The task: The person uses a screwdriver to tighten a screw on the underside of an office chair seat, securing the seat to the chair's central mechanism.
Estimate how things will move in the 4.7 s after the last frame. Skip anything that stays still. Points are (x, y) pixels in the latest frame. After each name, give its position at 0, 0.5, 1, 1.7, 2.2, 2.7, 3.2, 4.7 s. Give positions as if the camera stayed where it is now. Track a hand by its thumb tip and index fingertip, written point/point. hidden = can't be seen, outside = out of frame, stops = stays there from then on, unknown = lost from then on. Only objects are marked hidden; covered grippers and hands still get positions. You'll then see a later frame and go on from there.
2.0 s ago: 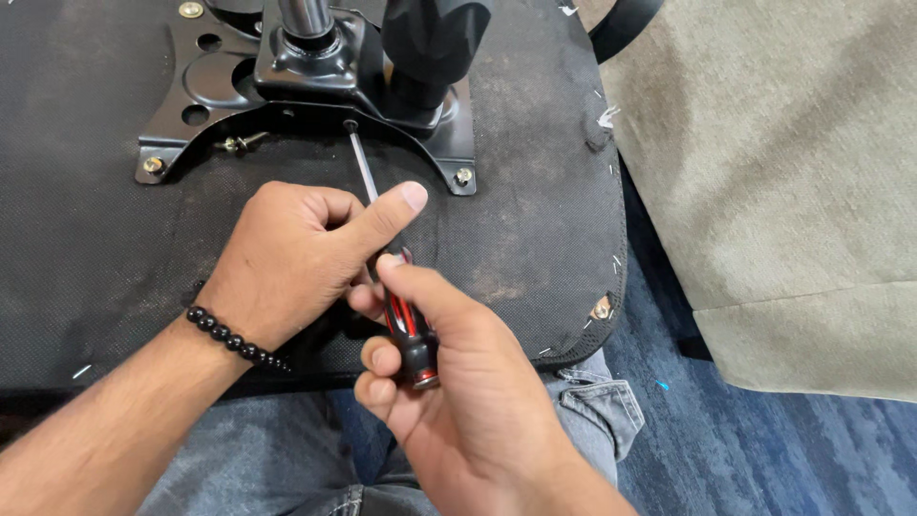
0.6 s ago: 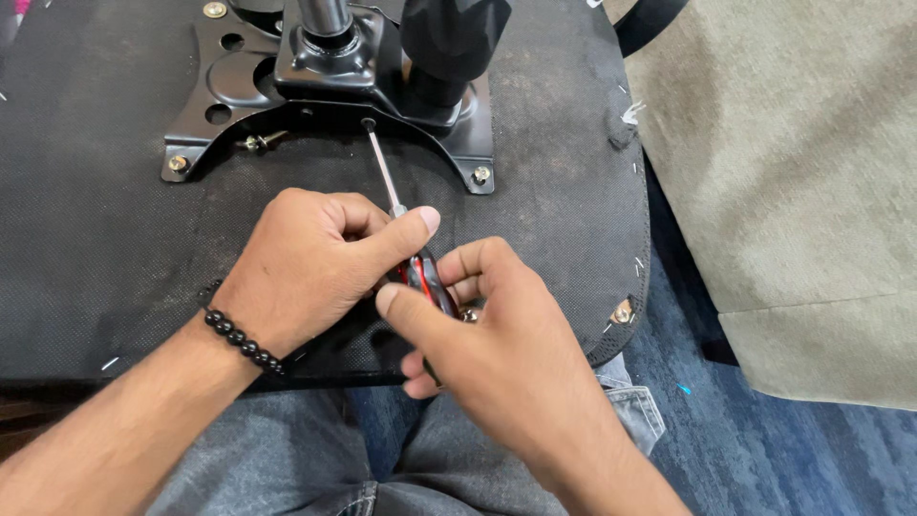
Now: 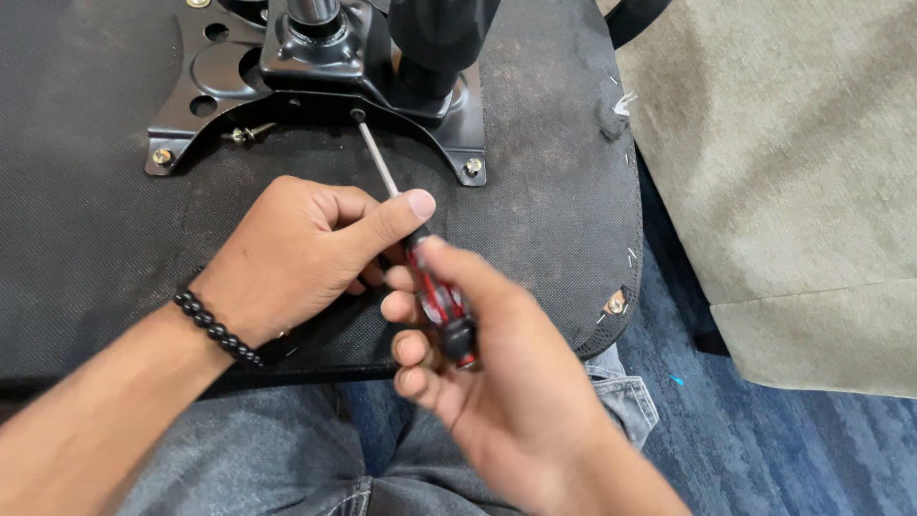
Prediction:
red and black screwdriver: (426, 265) (416, 258) (419, 257) (391, 269) (400, 254) (410, 253) (411, 265) (426, 282)
left hand: (420, 204)/(404, 263) (418, 209)/(397, 270) (421, 208)/(391, 263) (409, 185)/(391, 257) (416, 189)/(396, 246) (415, 194)/(398, 259) (412, 201)/(403, 271) (425, 221)/(412, 267)
right hand: (432, 248)/(392, 283) (403, 272)/(425, 308) (402, 268)/(432, 288) (401, 229)/(365, 291) (427, 252)/(378, 290) (445, 253)/(385, 307) (442, 256)/(374, 304) (448, 252)/(414, 292)

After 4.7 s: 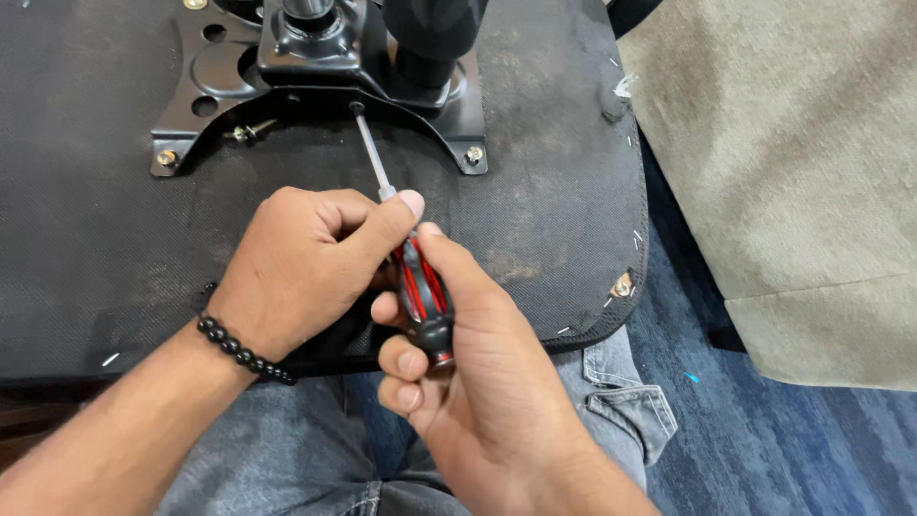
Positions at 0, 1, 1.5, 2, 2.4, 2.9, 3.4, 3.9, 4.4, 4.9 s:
red and black screwdriver: (411, 268) (397, 266) (400, 258) (415, 248) (407, 262) (394, 267) (398, 258) (389, 243) (378, 261) (376, 269)
left hand: (408, 205)/(399, 256) (396, 189)/(394, 260) (400, 189)/(387, 262) (407, 199)/(406, 265) (405, 200)/(401, 252) (401, 195)/(400, 244) (397, 173)/(389, 250) (379, 160)/(365, 261) (380, 164)/(375, 257) (384, 171)/(386, 255)
right hand: (431, 236)/(397, 278) (410, 244)/(382, 285) (419, 258)/(385, 277) (401, 262)/(394, 283) (434, 250)/(363, 277) (438, 259)/(346, 324) (436, 246)/(357, 324) (410, 229)/(355, 277) (406, 238)/(352, 288) (408, 232)/(348, 293)

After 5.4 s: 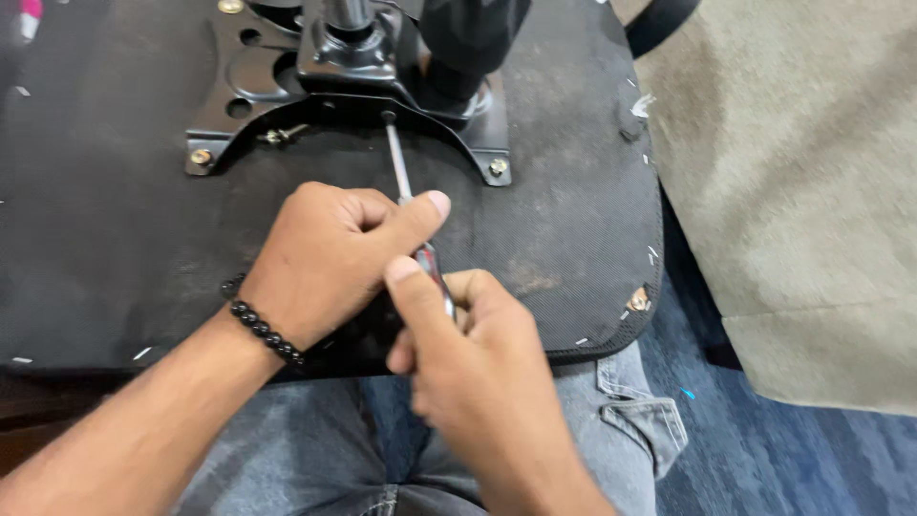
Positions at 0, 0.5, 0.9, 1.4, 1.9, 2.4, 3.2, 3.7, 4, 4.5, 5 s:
red and black screwdriver: (426, 264) (408, 287) (431, 266) (425, 266) (427, 271) (434, 268) (434, 254) (442, 259) (434, 271) (436, 260) (430, 272)
left hand: (434, 202)/(412, 266) (426, 186)/(406, 268) (437, 193)/(419, 271) (442, 192)/(432, 260) (443, 194)/(424, 264) (445, 197)/(431, 262) (439, 181)/(424, 257) (445, 188)/(423, 259) (451, 198)/(433, 259) (441, 193)/(415, 245) (434, 194)/(413, 253)
right hand: (412, 250)/(403, 306) (421, 248)/(401, 301) (461, 246)/(406, 295) (456, 248)/(383, 299) (457, 261)/(418, 304) (468, 263)/(414, 311) (444, 241)/(403, 267) (466, 262)/(417, 279) (466, 260)/(425, 305) (447, 261)/(428, 295) (413, 261)/(411, 312)

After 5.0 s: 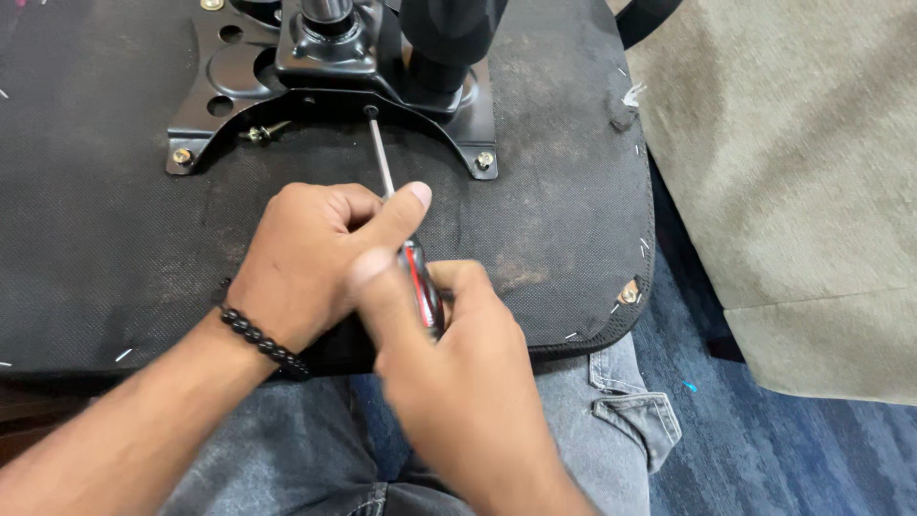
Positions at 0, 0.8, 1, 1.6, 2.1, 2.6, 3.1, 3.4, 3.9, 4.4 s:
red and black screwdriver: (415, 269) (415, 242) (418, 254) (412, 265) (405, 265) (401, 266) (403, 268) (406, 279) stops
left hand: (418, 190)/(400, 250) (420, 189)/(404, 255) (416, 195)/(410, 260) (417, 209)/(405, 267) (410, 192)/(400, 266) (418, 172)/(419, 254) (415, 181)/(408, 257) (424, 197)/(397, 253) (418, 196)/(398, 257) (424, 203)/(396, 262)
right hand: (395, 257)/(397, 309) (418, 253)/(391, 297) (457, 241)/(377, 309) (450, 262)/(397, 328) (439, 250)/(389, 310) (439, 254)/(374, 304) (423, 238)/(376, 281) (415, 253)/(402, 307) (443, 262)/(382, 296) (428, 267)/(379, 311)

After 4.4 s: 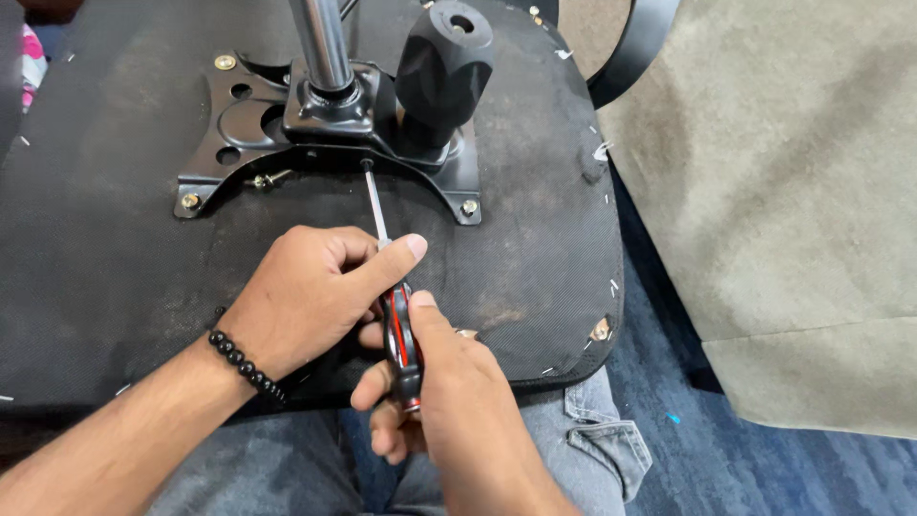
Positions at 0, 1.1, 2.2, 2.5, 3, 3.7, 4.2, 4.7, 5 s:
right hand: (421, 304)/(374, 345) (377, 306)/(382, 334) (438, 296)/(380, 341) (414, 303)/(396, 344) (427, 309)/(391, 355) (419, 301)/(383, 337) (398, 302)/(402, 339) (412, 294)/(387, 336) (417, 296)/(377, 340)

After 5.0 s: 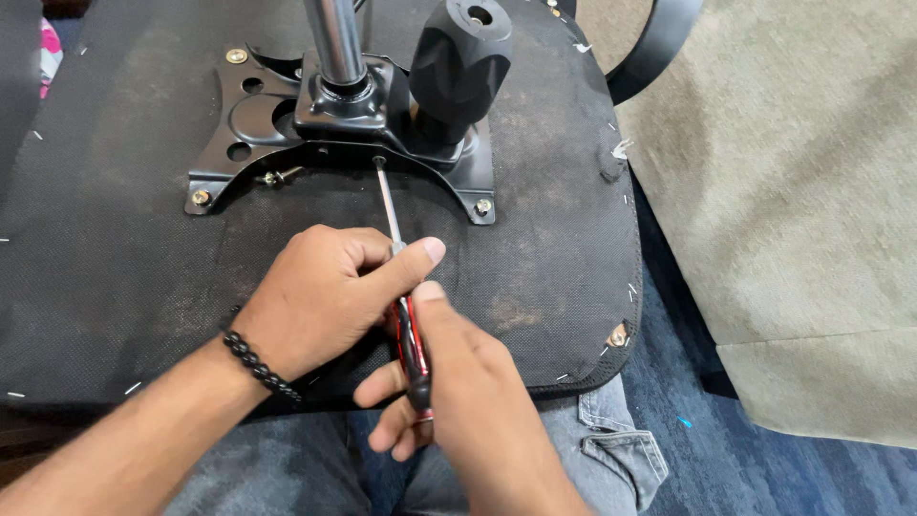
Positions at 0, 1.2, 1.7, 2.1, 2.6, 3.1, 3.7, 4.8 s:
red and black screwdriver: (407, 318) (415, 309) (403, 314) (405, 315) (416, 310) (417, 313) (424, 311) (424, 306)
left hand: (432, 248)/(405, 302) (421, 255)/(400, 287) (417, 243)/(396, 286) (415, 236)/(408, 289) (423, 242)/(403, 293) (425, 256)/(403, 300) (428, 254)/(403, 298) (391, 236)/(398, 257)
right hand: (425, 298)/(384, 342) (411, 310)/(402, 356) (420, 298)/(383, 336) (427, 295)/(387, 332) (440, 297)/(388, 331) (393, 318)/(422, 316) (407, 307)/(420, 334) (431, 279)/(413, 329)

